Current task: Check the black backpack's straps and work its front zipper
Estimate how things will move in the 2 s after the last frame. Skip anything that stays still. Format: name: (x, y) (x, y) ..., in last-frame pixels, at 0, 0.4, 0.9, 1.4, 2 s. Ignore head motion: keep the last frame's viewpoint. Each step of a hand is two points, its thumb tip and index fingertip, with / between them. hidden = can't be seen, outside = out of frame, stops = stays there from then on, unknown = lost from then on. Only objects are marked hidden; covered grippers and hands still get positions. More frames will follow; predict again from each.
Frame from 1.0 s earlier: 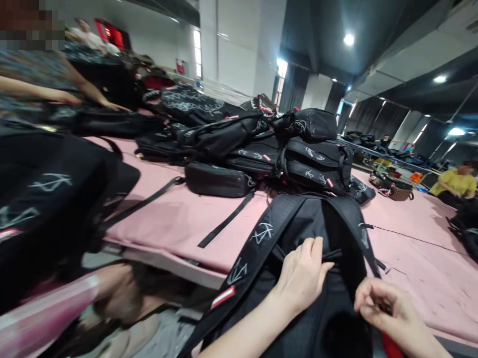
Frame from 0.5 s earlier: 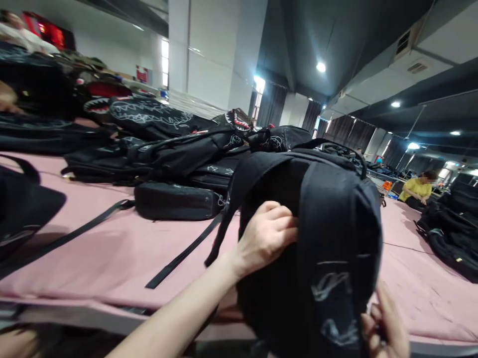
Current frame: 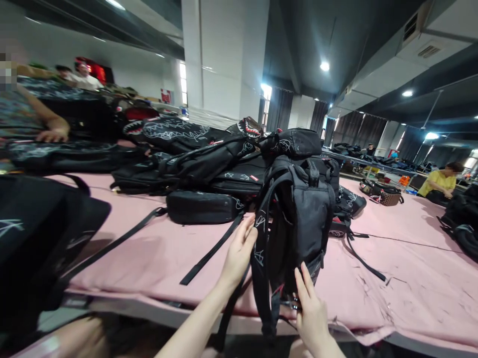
small thread snips: hidden hidden (303, 301) (299, 295) (309, 312)
left hand: (256, 228)/(255, 216) (261, 234)/(256, 217) (292, 279)/(278, 236) (293, 258)/(283, 243) (287, 281)/(279, 261)
right hand: (306, 314)/(298, 271) (320, 290)/(306, 264) (305, 297)/(296, 295) (310, 298)/(293, 286) (320, 310)/(306, 298)

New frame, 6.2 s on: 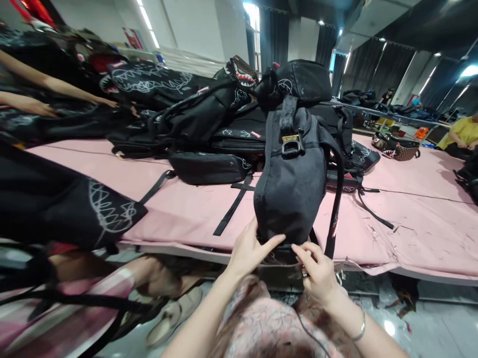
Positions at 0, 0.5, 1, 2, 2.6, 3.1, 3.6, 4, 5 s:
black backpack with white doodle print: (291, 184) (289, 188) (292, 190) (301, 182) (304, 180) (301, 180) (300, 191) (298, 194) (290, 197)
left hand: (281, 235)/(271, 218) (281, 222)/(272, 213) unknown
right hand: (311, 264)/(294, 247) (303, 249)/(289, 236) (299, 248)/(284, 243) (314, 263)/(295, 252) (310, 251)/(304, 258) (307, 251)/(302, 256) (301, 258)/(295, 266) (298, 261)/(293, 268) unknown

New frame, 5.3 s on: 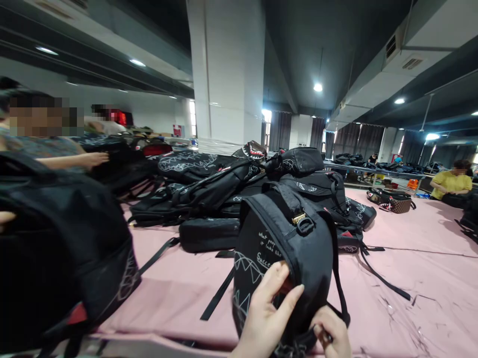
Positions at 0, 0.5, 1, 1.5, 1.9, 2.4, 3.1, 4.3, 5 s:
black backpack with white doodle print: (285, 268) (285, 281) (279, 284) (276, 281) (268, 265) (271, 271) (272, 276) (272, 251) (269, 255)
small thread snips: hidden hidden hidden hidden (306, 224) (283, 280) (285, 287) (312, 224) (283, 252)
left hand: (298, 292)/(297, 271) (289, 236)/(286, 224) (272, 193)/(274, 197) (283, 206)/(279, 217) (212, 200)/(230, 238) (291, 227)/(303, 228) (300, 235)/(301, 235) (261, 205)/(264, 193) (247, 223)/(252, 228)
right hand: (318, 331)/(311, 338) (325, 325)/(321, 335) (332, 323)/(328, 334) (324, 251)/(319, 234) (304, 224)/(298, 211) (297, 258)/(284, 238) (298, 270)/(288, 250) (303, 221)/(300, 226) (297, 234)/(283, 233)

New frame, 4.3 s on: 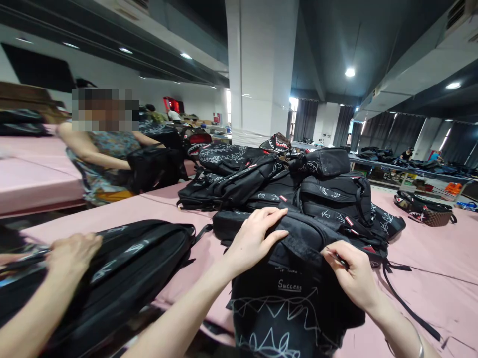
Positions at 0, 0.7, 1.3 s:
black backpack with white doodle print: (295, 288) (292, 292) (286, 294)
small thread snips: (340, 262) (306, 288) (307, 292)
left hand: (285, 228)/(289, 212) (271, 247)/(275, 256) (280, 251)/(290, 241)
right hand: (330, 256)/(326, 259) (322, 267)/(307, 263) (317, 269)/(305, 266)

